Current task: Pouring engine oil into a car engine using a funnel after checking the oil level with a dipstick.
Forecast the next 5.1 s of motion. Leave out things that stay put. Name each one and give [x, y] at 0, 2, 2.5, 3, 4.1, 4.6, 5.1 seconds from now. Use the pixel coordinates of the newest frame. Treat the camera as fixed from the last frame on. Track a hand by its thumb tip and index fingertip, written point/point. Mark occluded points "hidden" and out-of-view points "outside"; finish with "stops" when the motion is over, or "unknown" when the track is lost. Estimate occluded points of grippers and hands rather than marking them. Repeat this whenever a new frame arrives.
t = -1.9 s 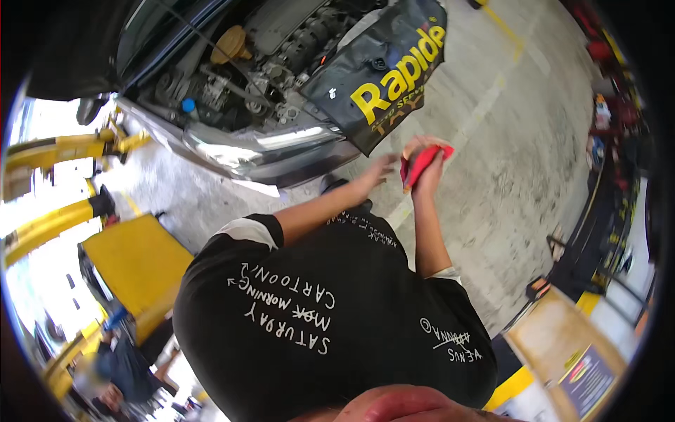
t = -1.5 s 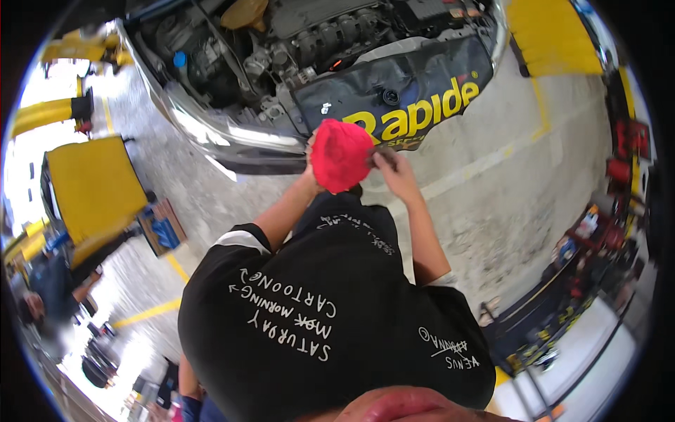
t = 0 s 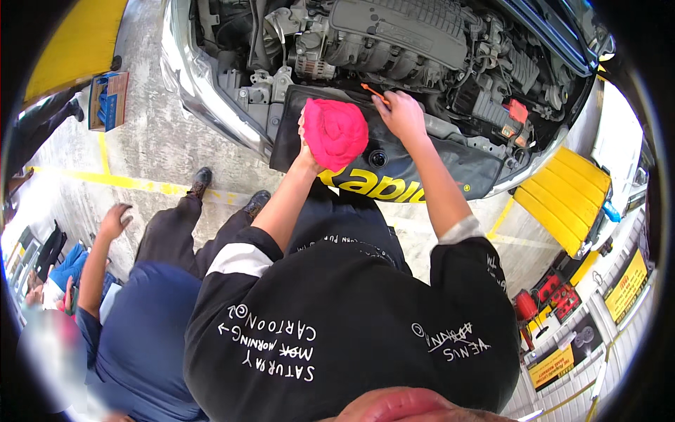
red cloth rag: [334, 134] [404, 168] [402, 102] [395, 95] [363, 96] [332, 184] [330, 165]
orange-handled oil dipstick: [371, 91] [456, 207] [392, 96] [378, 73] hidden hidden [354, 81]
left hand: [353, 135]/[345, 117] [410, 161]/[421, 155] [382, 81]/[395, 83] [379, 78]/[387, 75] [352, 76]/[358, 85] [310, 169]/[326, 164] [318, 146]/[333, 145]
right hand: [377, 101]/[387, 104] [487, 254]/[492, 261] [439, 137]/[449, 141] [425, 112]/[433, 113] [368, 81]/[370, 70] [369, 88]/[375, 84] [369, 90]/[376, 92]

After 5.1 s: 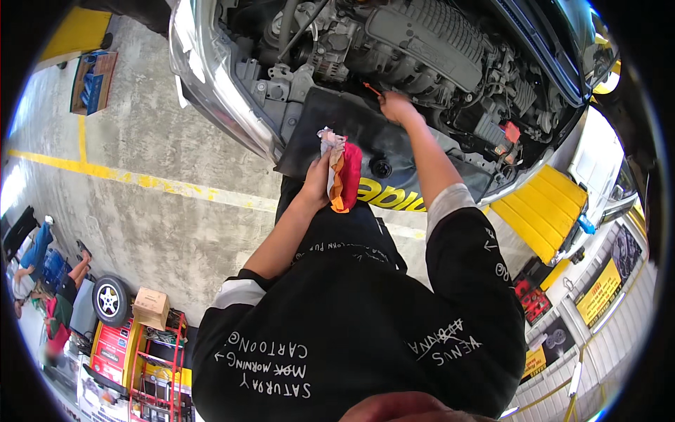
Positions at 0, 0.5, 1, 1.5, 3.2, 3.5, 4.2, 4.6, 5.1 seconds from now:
red cloth rag: [341, 171] [324, 162] [309, 171] [322, 150] [420, 194] [414, 181] [404, 173] [363, 150] [376, 183]
orange-handled oil dipstick: [371, 89] [366, 85] [369, 83] [396, 108] [503, 244] [506, 241] [502, 226] [460, 229] [478, 217]
left hand: [331, 151]/[346, 151] [324, 151]/[333, 136] [286, 158]/[305, 141] [303, 130]/[322, 121] [442, 201]/[457, 156] [442, 201]/[459, 163] [382, 157]/[402, 146] [339, 126]/[374, 134] [358, 165]/[385, 160]
right hand: [379, 98]/[385, 100] [367, 90]/[372, 89] [371, 86]/[380, 88] [418, 117]/[426, 125] [562, 343]/[562, 335] [566, 345]/[567, 335] [565, 316]/[554, 325] [517, 290]/[508, 302] [514, 290]/[508, 296]

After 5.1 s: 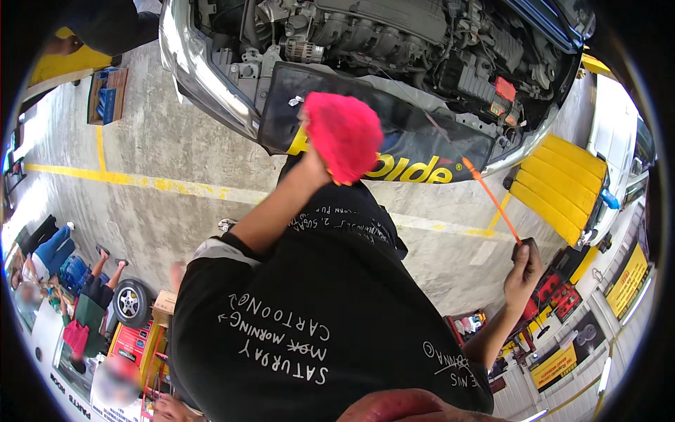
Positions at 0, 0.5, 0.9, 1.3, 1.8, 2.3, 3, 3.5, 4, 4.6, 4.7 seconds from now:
red cloth rag: [343, 135] [398, 95] [388, 70] [384, 71] [384, 72] [393, 66] [363, 73] [319, 112] [324, 116] [313, 116] [311, 119]
orange-handled oil dipstick: [464, 160] [404, 104] [379, 61] [376, 58] [379, 58] [389, 53] [363, 66] [350, 72] [350, 69] stops
left hand: [319, 117]/[350, 113] [376, 74]/[392, 79] [363, 63]/[373, 59] [365, 58]/[374, 56] [363, 58]/[371, 59] [380, 47]/[396, 49] [359, 60]/[361, 74] [315, 105]/[312, 103] [318, 110]/[309, 105] [307, 108]/[302, 106] [306, 109]/[301, 106]
right hand: [525, 245]/[519, 256] [451, 139]/[463, 140] [414, 72]/[425, 71] [406, 68]/[417, 66] [403, 68]/[416, 67] [396, 62]/[400, 59] [369, 60]/[373, 59] [356, 78]/[365, 80] [368, 78]/[370, 74] [352, 75]/[350, 66] [349, 73]/[347, 66]

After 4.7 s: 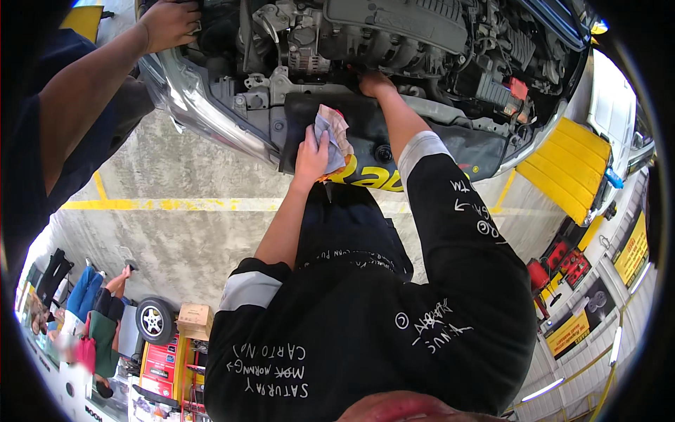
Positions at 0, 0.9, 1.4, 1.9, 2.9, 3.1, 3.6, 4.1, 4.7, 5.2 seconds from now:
red cloth rag: [333, 140] [332, 135] [328, 216] [332, 155] [379, 129] [392, 133] [394, 151] [372, 132] [310, 105] [428, 146]
orange-handled oil dipstick: [358, 71] hidden hidden [375, 82] [494, 215] [495, 227] [514, 225] [502, 209] [493, 216] [458, 156]
left hand: [328, 131]/[320, 125] [317, 130]/[324, 118] [291, 218]/[320, 188] [291, 151]/[308, 130] [330, 94]/[376, 81] [340, 81]/[391, 73] [341, 111]/[388, 96] [339, 112]/[379, 94] [291, 88]/[323, 95] [406, 113]/[428, 124]
right hand: [363, 78]/[359, 69] [357, 63]/[368, 57] [351, 59]/[363, 53] [386, 80]/[397, 78] [545, 330]/[549, 324] [546, 342]/[549, 337] [569, 345]/[569, 340] [559, 322]/[559, 319] [532, 302]/[530, 306] [514, 222]/[516, 223]

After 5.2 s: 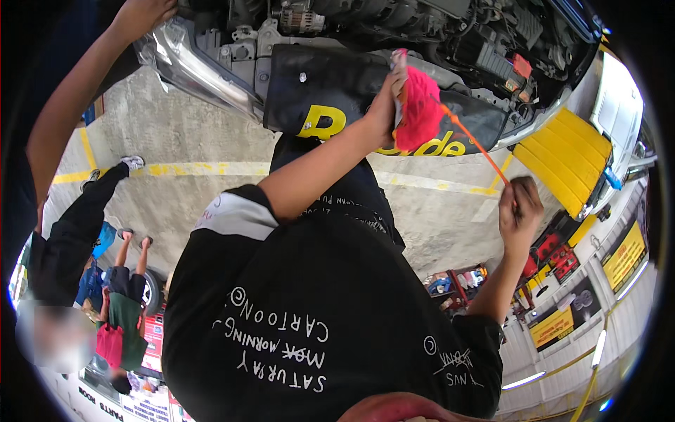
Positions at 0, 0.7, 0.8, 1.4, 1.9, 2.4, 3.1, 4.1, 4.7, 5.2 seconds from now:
red cloth rag: [417, 103] [400, 60] [401, 59] [394, 56] [393, 59] [361, 50] [282, 112] [130, 224] [58, 202] hidden
orange-handled oil dipstick: [448, 112] [408, 49] [409, 46] [404, 38] [412, 40] [391, 28] [359, 33] hidden hidden hidden
left hand: [393, 68]/[417, 81] [387, 39]/[398, 41] [387, 39]/[399, 39] [380, 40]/[392, 39] [387, 37]/[391, 39] [378, 27]/[387, 39] [269, 96]/[282, 97] [117, 233]/[116, 214] [54, 214]/[52, 196] unknown
right hand: [509, 186]/[512, 188] [441, 66]/[449, 68] [439, 63]/[448, 65] [432, 54]/[443, 57] [429, 56]/[434, 53] [380, 44]/[381, 49] [361, 35]/[370, 28] [199, 123]/[211, 114] [54, 216]/[49, 212] [44, 158]/[44, 152]

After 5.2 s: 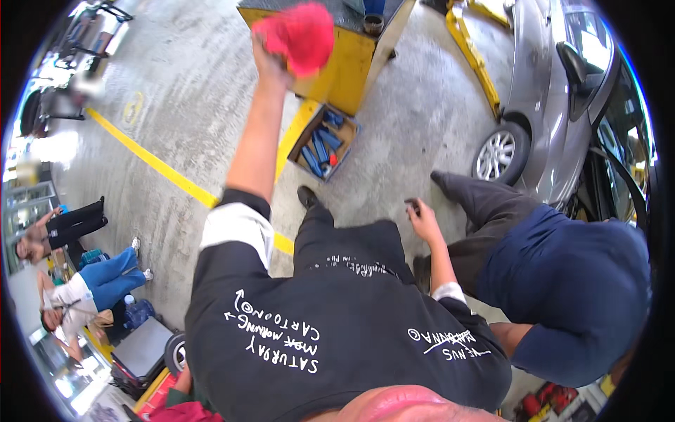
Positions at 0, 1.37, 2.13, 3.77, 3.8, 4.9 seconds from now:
red cloth rag: [297, 39] [315, 2] [301, 126] [456, 301] [457, 301] [459, 330]
blue engine oil bottle: [333, 118] [355, 130] [367, 308] [449, 379] [451, 378] [509, 354]
left hand: [259, 34]/[291, 23] [303, 1]/outside [317, 145]/[319, 135] [463, 312]/[462, 308] [462, 313]/[462, 307] [470, 323]/[466, 323]
right hand: [409, 209]/[408, 202] [362, 135]/[369, 133] [367, 317]/[366, 321] [449, 387]/[443, 391] [452, 386]/[446, 390] [511, 357]/[509, 360]

